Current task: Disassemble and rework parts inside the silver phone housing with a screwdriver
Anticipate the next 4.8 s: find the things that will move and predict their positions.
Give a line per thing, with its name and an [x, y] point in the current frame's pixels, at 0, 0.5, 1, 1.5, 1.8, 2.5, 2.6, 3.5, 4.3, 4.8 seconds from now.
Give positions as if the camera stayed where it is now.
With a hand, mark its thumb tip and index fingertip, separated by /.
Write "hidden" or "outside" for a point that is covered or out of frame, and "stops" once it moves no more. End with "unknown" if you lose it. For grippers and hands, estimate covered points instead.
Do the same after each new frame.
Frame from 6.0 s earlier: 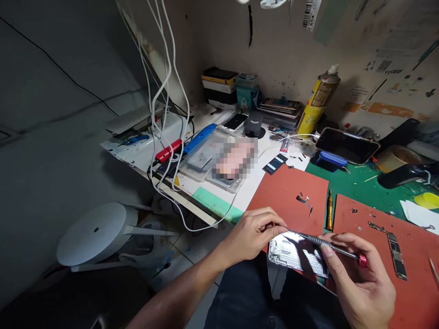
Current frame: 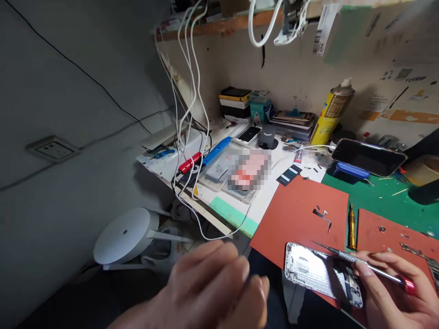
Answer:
silver screwdriver with red cap: [366, 267] [386, 279] [397, 306] outside outside [366, 310] [364, 309] [357, 302] [352, 302] [353, 305]
left hand: [241, 269]/[256, 282] [305, 319]/[296, 287] [305, 296]/[309, 258] [317, 301]/[321, 264] [314, 286]/[323, 258] [312, 282]/[323, 259] [312, 282]/[323, 259] [311, 280]/[324, 260] [308, 281]/[323, 260] [308, 284]/[323, 261]
right hand: [358, 262]/[373, 256] [373, 275]/[396, 274] unknown

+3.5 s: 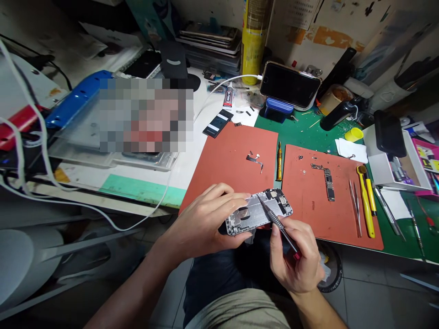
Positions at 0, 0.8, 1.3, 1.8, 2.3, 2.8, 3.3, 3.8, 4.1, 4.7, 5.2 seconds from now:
silver screwdriver with red cap: [278, 225] [274, 227] [274, 229] [275, 228] [276, 228] [276, 227] [275, 227] [276, 228] [276, 228] [294, 232] [290, 228]
right hand: [273, 229]/[285, 228] [270, 226]/[277, 229] [273, 230]/[276, 228] [272, 228]/[279, 227] [272, 227]/[276, 225] [273, 224]/[280, 223] [273, 225]/[277, 223] [271, 223]/[276, 220] [271, 222]/[276, 220] [287, 225]/[298, 225] [281, 220]/[290, 218]

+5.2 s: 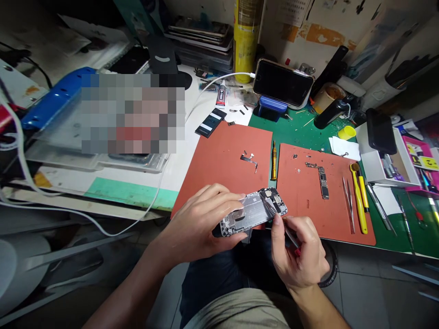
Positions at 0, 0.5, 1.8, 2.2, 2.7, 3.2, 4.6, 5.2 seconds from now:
silver screwdriver with red cap: [284, 228] [280, 227] [278, 226] [277, 222] [273, 228] [270, 225] [277, 224] [277, 225]
left hand: [244, 231]/[246, 212] [244, 230]/[246, 212] [247, 243]/[242, 216] [240, 231]/[244, 216] stops
right hand: [276, 220]/[284, 219] [274, 223]/[278, 222] [267, 224]/[270, 228] [274, 219]/[276, 222] [271, 226]/[274, 226] [267, 225]/[271, 224] [274, 222]/[278, 222] [273, 222]/[274, 222]

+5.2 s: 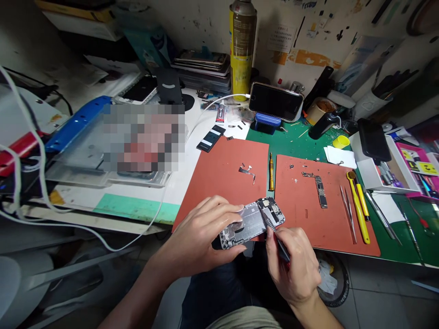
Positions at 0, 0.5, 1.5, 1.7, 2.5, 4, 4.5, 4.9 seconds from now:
silver screwdriver with red cap: [275, 236] [312, 214] [322, 225] [323, 215] [309, 226] [430, 226] [437, 224] outside
left hand: [239, 240]/[243, 227] [239, 238]/[247, 219] [238, 231]/[248, 211] [236, 230]/[247, 209] [235, 239]/[241, 202] unknown
right hand: [271, 233]/[271, 233] [308, 223]/[317, 219] [328, 222]/[309, 230] [320, 213]/[308, 227] [288, 222]/[297, 244] [438, 234]/[422, 230] outside/[438, 231] [341, 228]/[330, 228]

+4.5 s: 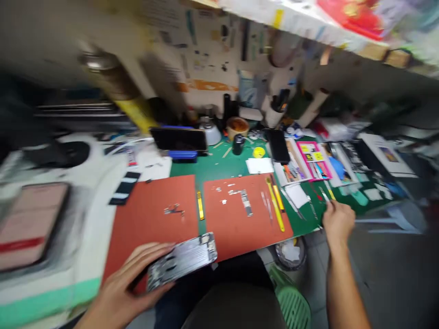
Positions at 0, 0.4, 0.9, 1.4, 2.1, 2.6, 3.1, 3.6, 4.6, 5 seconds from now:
right hand: [331, 201]/[328, 201] [252, 239]/[255, 234] [209, 251]/[216, 251] [210, 254]/[218, 251] [213, 265]/[219, 252] [201, 251]/[210, 249] [172, 205]/[173, 208] [176, 204]/[173, 207] [188, 244]/[183, 246] [182, 248]/[177, 244]

